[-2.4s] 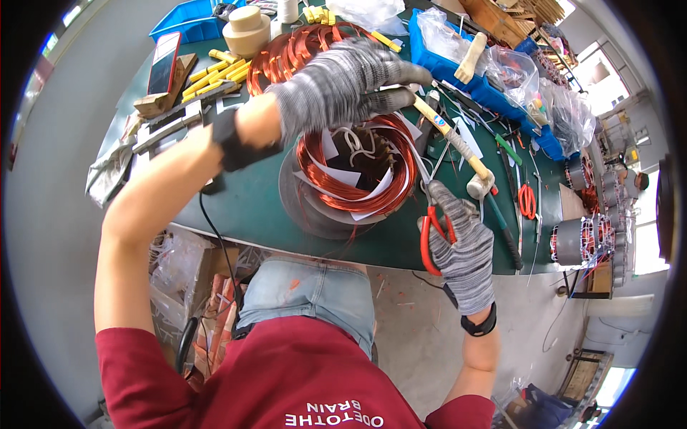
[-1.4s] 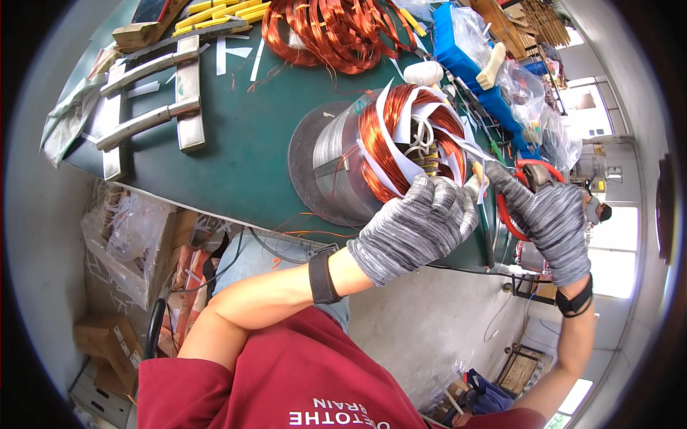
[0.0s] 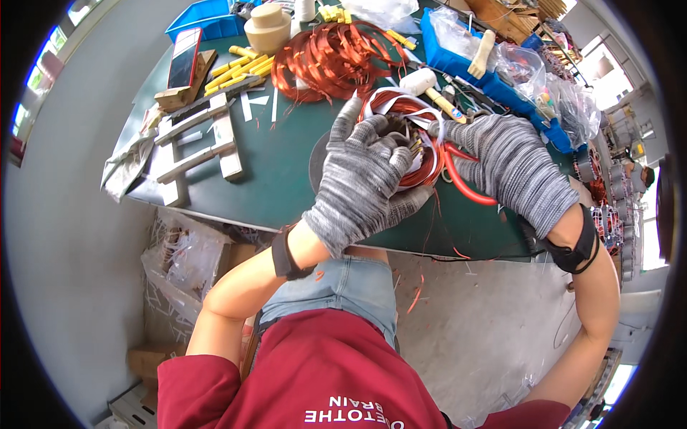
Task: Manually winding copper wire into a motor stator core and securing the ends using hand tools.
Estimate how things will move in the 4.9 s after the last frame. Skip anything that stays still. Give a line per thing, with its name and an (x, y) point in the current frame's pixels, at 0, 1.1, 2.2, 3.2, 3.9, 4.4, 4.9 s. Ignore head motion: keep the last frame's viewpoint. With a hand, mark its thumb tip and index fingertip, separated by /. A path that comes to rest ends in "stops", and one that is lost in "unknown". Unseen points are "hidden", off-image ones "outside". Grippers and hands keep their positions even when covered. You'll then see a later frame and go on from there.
stator with copper windings: (395, 148) (401, 163) (387, 165) (383, 159) (377, 144) (376, 147) (381, 143)
large red-handled scissors: (451, 156) (508, 208) (583, 224) (439, 198) (464, 191) (480, 142) (467, 137)
left hand: (422, 192)/(407, 149) (420, 143)/(436, 117) (430, 168)/(439, 160) (404, 113)/(416, 110) (423, 189)/(441, 163) (425, 192)/(442, 166) (429, 189)/(441, 166)
right hand: (457, 154)/(447, 126) (495, 207)/(507, 172) (573, 228)/(565, 209) (431, 205)/(446, 179) (458, 202)/(463, 169) (494, 159)/(463, 130) (477, 146)/(447, 121)

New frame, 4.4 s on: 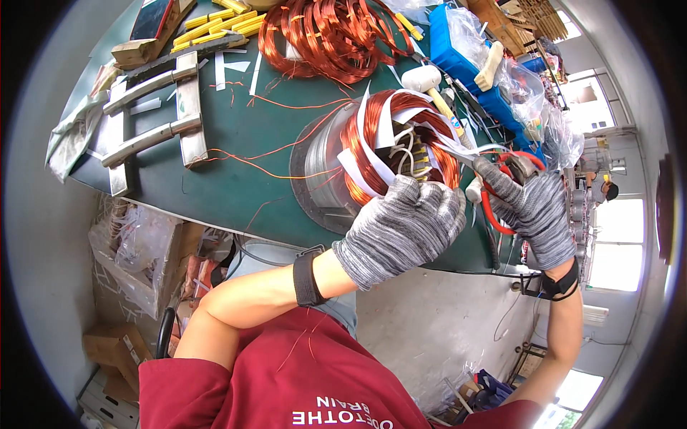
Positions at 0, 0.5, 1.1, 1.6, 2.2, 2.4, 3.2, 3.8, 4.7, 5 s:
stator with copper windings: (381, 152) (387, 150) (390, 164) (378, 166) (370, 137) (378, 137) (372, 140) (387, 146) (383, 165) (376, 159)
large red-handled scissors: (492, 174) (487, 172) (451, 211) (438, 205) (453, 190) (463, 188) (481, 155) (501, 187) (439, 196) (445, 198)
left hand: (427, 215)/(452, 192) (432, 213)/(451, 192) (429, 107)/(429, 83) (428, 116)/(428, 113) (417, 203)/(437, 171) (428, 195)/(449, 167) (415, 202)/(444, 180) (403, 210)/(436, 196) (422, 117)/(433, 115) (433, 117)/(465, 97)
right hand: (498, 191)/(481, 160) (495, 183)/(471, 148) (438, 217)/(457, 185) (430, 209)/(447, 182) (450, 205)/(454, 167) (454, 199)/(466, 163) (493, 164)/(465, 132) (494, 190)/(506, 152) (432, 205)/(446, 178) (437, 215)/(451, 183)

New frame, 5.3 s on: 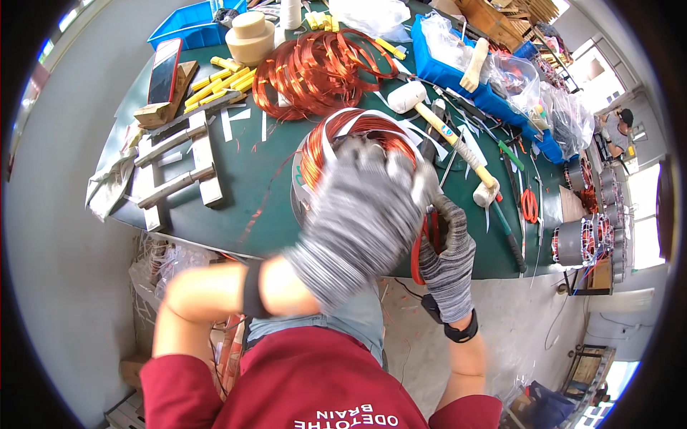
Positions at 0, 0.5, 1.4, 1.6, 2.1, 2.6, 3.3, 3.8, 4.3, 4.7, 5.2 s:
stator with copper windings: (349, 156) (356, 167) (357, 162) (355, 159) (357, 174) (348, 171) (352, 177) (350, 177) (347, 159) (347, 153) (356, 154)
large red-handled scissors: (424, 231) (417, 237) (464, 152) (446, 156) (481, 156) (392, 98) (417, 202) (421, 193) (441, 201) (446, 173) (476, 142)
left hand: (402, 210)/(411, 165) (401, 215)/(412, 196) (404, 219)/(424, 206) (399, 220)/(417, 204) (378, 94)/(383, 92) (379, 110)/(378, 109) (375, 112)/(384, 108) (389, 118)/(405, 115) (408, 190)/(419, 164) (405, 198)/(418, 176) (415, 208)/(425, 191)
right hand: (417, 232)/(435, 199) (412, 233)/(432, 202) (479, 167)/(451, 142) (455, 172)/(431, 142) (469, 164)/(479, 130) (385, 107)/(388, 82) (409, 202)/(414, 179) (415, 202)/(428, 173) (431, 200)/(439, 161) (453, 185)/(440, 151) (486, 160)/(457, 134)

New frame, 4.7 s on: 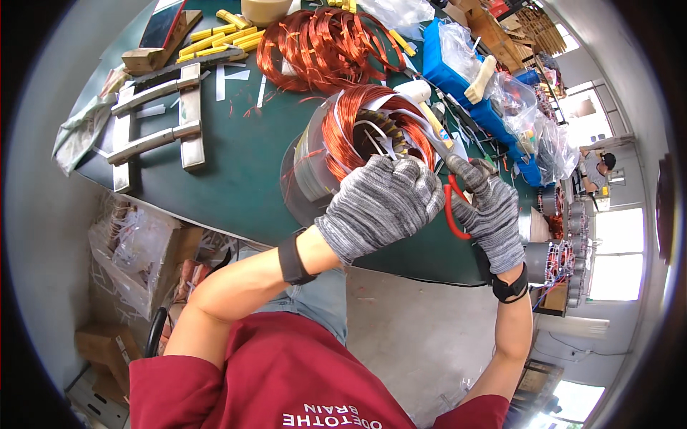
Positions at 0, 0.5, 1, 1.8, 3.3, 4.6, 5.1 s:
stator with copper windings: (363, 139) (370, 143) (375, 142) (365, 157) (378, 156) (375, 145) (381, 147)
large red-handled scissors: (452, 180) (487, 159) (466, 160) (428, 196) (430, 184) (478, 160) (493, 222)
left hand: (413, 197)/(430, 178) (422, 208)/(434, 194) (423, 206)/(440, 191) (394, 102)/(394, 97) (415, 111)/(437, 102) (424, 204)/(445, 185) (410, 215)/(433, 193)
right hand: (455, 193)/(453, 159) (491, 178)/(472, 147) (483, 167)/(454, 136) (423, 201)/(432, 175) (426, 198)/(440, 169) (493, 164)/(459, 137) (479, 221)/(489, 190)

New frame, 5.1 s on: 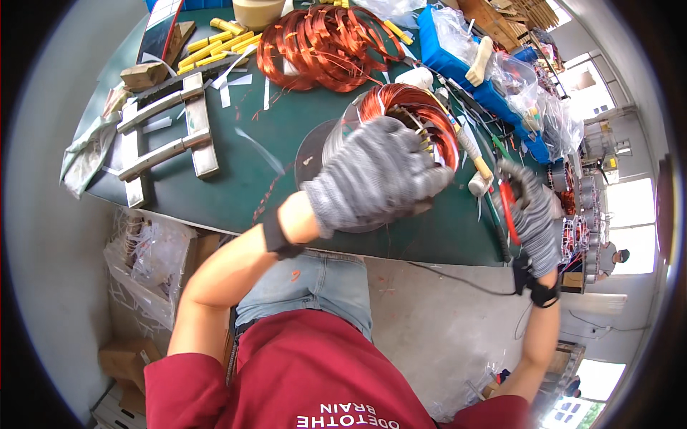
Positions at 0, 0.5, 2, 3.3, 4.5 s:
stator with copper windings: (389, 134) (388, 152) (380, 146) (379, 139) (377, 138)
large red-handled scissors: (506, 198) (468, 200) hidden hidden (472, 207)
left hand: (424, 198)/(444, 175) (401, 144)/(406, 125) (428, 85)/(430, 73) (422, 85)/(426, 81) (398, 80)/(404, 75)
right hand: (492, 199)/(499, 167) (461, 199)/(463, 172) (443, 113)/(443, 82) (440, 116)/(443, 87) (423, 95)/(423, 91)

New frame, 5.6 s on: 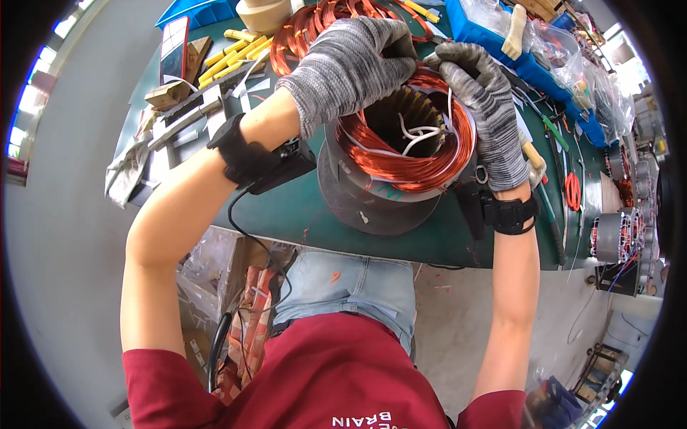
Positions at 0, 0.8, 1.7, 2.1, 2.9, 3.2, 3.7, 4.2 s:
stator with copper windings: (397, 139) (402, 134) (425, 159) (443, 166) (407, 137) (405, 138) (408, 141) (394, 137)
left hand: (402, 71)/(404, 59) (389, 66)/(405, 67) (451, 85)/(452, 68) (427, 99)/(430, 83) (400, 64)/(411, 54) (409, 62)/(417, 58) (415, 71)/(424, 65) (367, 64)/(387, 53)
right hand: (448, 70)/(440, 56) (474, 112)/(473, 104) (500, 122)/(497, 108) (509, 127)/(504, 116) (443, 78)/(449, 78) (442, 82)/(454, 84) (447, 91)/(458, 89) (459, 115)/(454, 109)

